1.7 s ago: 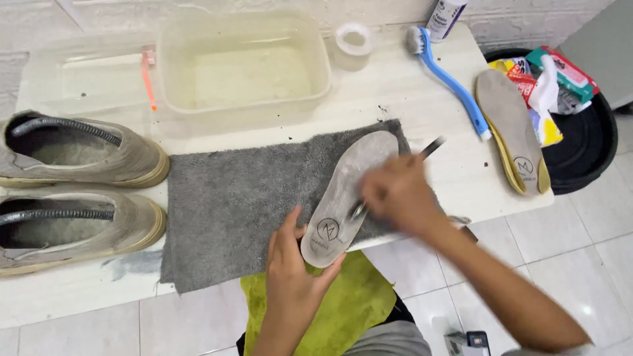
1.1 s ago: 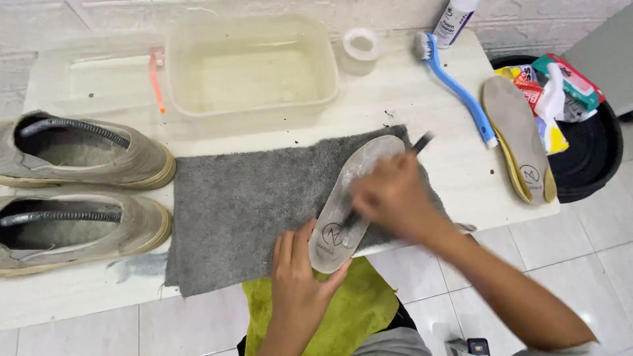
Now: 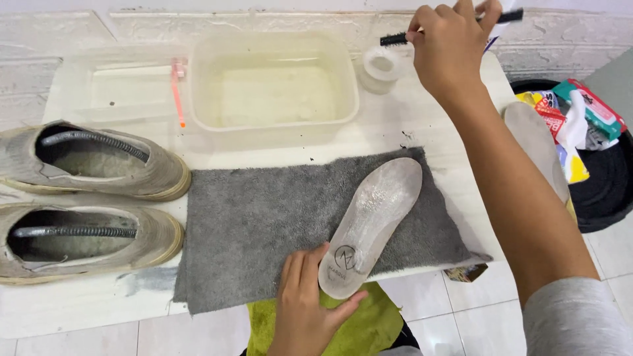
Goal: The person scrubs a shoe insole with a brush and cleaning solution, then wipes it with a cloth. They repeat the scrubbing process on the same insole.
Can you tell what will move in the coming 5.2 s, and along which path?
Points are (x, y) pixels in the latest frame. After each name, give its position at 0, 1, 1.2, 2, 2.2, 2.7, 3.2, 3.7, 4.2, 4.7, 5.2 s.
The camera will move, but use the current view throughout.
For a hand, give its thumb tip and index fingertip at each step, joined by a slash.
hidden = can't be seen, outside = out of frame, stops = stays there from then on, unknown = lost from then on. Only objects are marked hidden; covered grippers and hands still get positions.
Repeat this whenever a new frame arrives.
black brush: (451, 28) (381, 216) (426, 160) (379, 204) (406, 179) (421, 170) (369, 213) (411, 161) (396, 177) (393, 203) (462, 170)
left hand: (365, 289)/(329, 249) (359, 290)/(318, 250) (358, 291)/(321, 255) (356, 290)/(317, 251) (357, 289)/(318, 251) (359, 290)/(316, 249) (357, 290)/(315, 248) (359, 291)/(314, 249) (359, 291)/(316, 252) stops
right hand: (426, 32)/(417, 37) (357, 224)/(364, 238) (398, 164)/(401, 171) (359, 215)/(360, 230) (375, 210)/(370, 206) (396, 178)/(394, 187) (343, 220)/(354, 236) (383, 164)/(386, 175) (375, 188)/(376, 193) (374, 219)/(371, 227) (435, 166)/(437, 183)

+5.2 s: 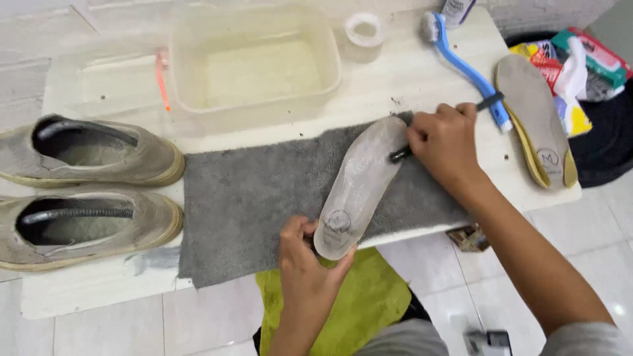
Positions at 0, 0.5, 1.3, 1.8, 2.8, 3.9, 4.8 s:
black brush: (447, 127) (396, 165) (414, 97) (397, 123) (418, 131) (420, 124) (462, 147)
left hand: (352, 250)/(307, 220) (351, 247)/(300, 204) (349, 247)/(322, 218) (352, 250)/(308, 211) (350, 254)/(304, 219) (350, 252)/(305, 221) (340, 252)/(288, 218)
right hand: (421, 127)/(424, 143) (378, 174)/(378, 188) (385, 101)/(388, 105) (373, 136)/(374, 141) (388, 137)/(393, 144) (392, 139)/(394, 145) (441, 140)/(440, 126)

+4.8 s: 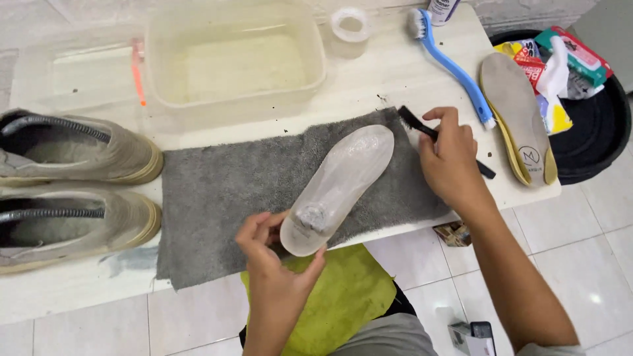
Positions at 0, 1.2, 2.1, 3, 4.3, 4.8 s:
black brush: (447, 143) (435, 153) stops
yellow-green cloth: (331, 297) (313, 309) (320, 322) (412, 291) (300, 213) (355, 218)
left hand: (323, 250)/(270, 216) (260, 291)/(251, 265) (320, 327)/(308, 298) (404, 345)/(412, 339) (288, 234)/(257, 217) (303, 236)/(241, 210)
right hand: (426, 136)/(425, 122) (353, 258)/(350, 243) (363, 298)/(364, 268) (417, 315)/(378, 253) (275, 216)/(286, 214) (309, 173)/(324, 175)

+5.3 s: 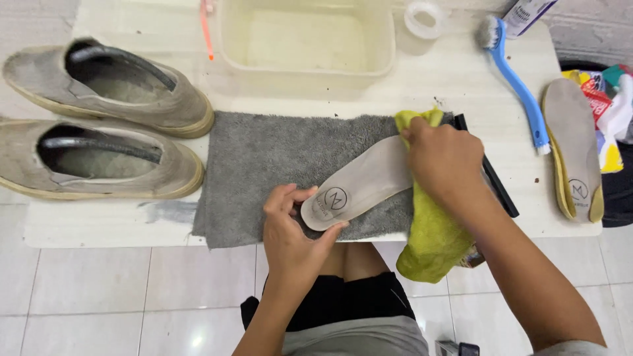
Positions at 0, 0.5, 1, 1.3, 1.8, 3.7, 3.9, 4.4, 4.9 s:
grey shoe insole: (368, 178) (366, 188) (366, 185) (366, 191) (362, 190) (342, 171) (335, 178) stops
yellow-green cloth: (430, 213) (373, 212) (435, 219) (460, 224) (413, 214) outside outside outside (327, 309)
left hand: (345, 225)/(293, 188) (338, 237)/(284, 195) (339, 238)/(289, 200) (341, 243)/(289, 203) (341, 241)/(290, 201) (376, 114)/(389, 104) (356, 114)/(367, 102) (262, 351)/(344, 257) (293, 323)/(294, 302)
right hand: (412, 135)/(419, 138) (372, 203)/(367, 197) (434, 151)/(440, 160) (465, 152)/(483, 159) (391, 172)/(397, 167) (433, 332)/(434, 313) (344, 323)/(345, 313) (428, 286)/(408, 248) (431, 288)/(438, 283)

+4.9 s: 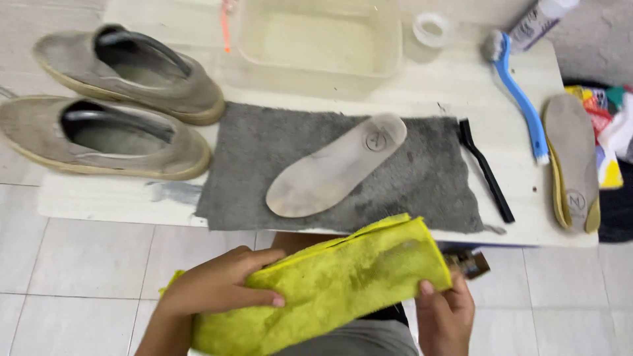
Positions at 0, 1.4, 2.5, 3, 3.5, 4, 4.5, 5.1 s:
grey shoe insole: (336, 168) (349, 164) (351, 167) (357, 171) (361, 175) stops
black brush: (487, 170) (589, 111) (518, 17) (499, 5) (482, 92) (467, 122) (482, 89) (496, 5)
yellow-green cloth: (321, 287) (360, 230) stops
left hand: (288, 300)/(290, 283) (332, 208)/(319, 150) (335, 210)/(321, 154) (344, 223)/(325, 155) (360, 230)/(338, 161) (354, 219)/(338, 165) (354, 220)/(337, 165) (352, 228)/(336, 160)
right hand: (424, 282)/(432, 278) (574, 101)/(574, 110) (503, 11)/(497, 13) (491, 1)/outside (456, 81)/(460, 104) (428, 120)/(436, 139) (451, 71)/(461, 102) (461, 3)/(470, 6)

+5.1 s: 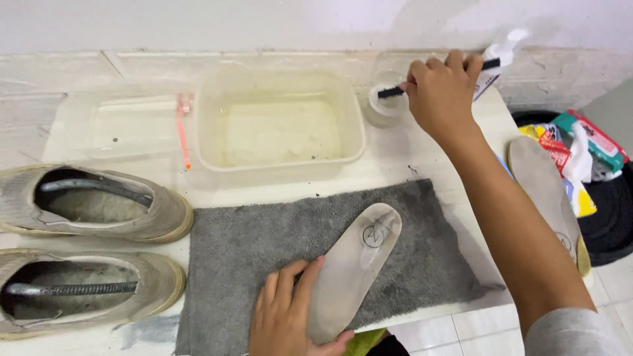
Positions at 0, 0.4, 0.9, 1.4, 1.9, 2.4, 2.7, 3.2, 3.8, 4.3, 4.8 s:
grey shoe insole: (350, 272) (352, 277) (351, 282) (357, 277) (357, 281) (358, 279) (354, 281) (361, 284) (366, 278) (364, 274) (356, 283)
black brush: (439, 79) (466, 91) (411, 232) (442, 212) (451, 196) (488, 91) (434, 75) (458, 172) (436, 203) (430, 197) (401, 222)
left hand: (352, 334)/(320, 261) (345, 337)/(322, 264) (342, 329)/(326, 268) (343, 329)/(325, 267) (341, 330)/(325, 267) (340, 332)/(325, 265) (338, 344)/(328, 267) (364, 343)/(332, 272) (365, 324)/(336, 268) stops
right hand: (408, 81)/(417, 84) (455, 84)/(457, 96) (381, 223)/(392, 238) (406, 212)/(420, 235) (413, 200)/(430, 220) (431, 78)/(455, 97) (406, 82)/(416, 76) (417, 170)/(426, 175) (391, 216)/(404, 224) (385, 213)/(398, 222) (378, 230)/(368, 235)

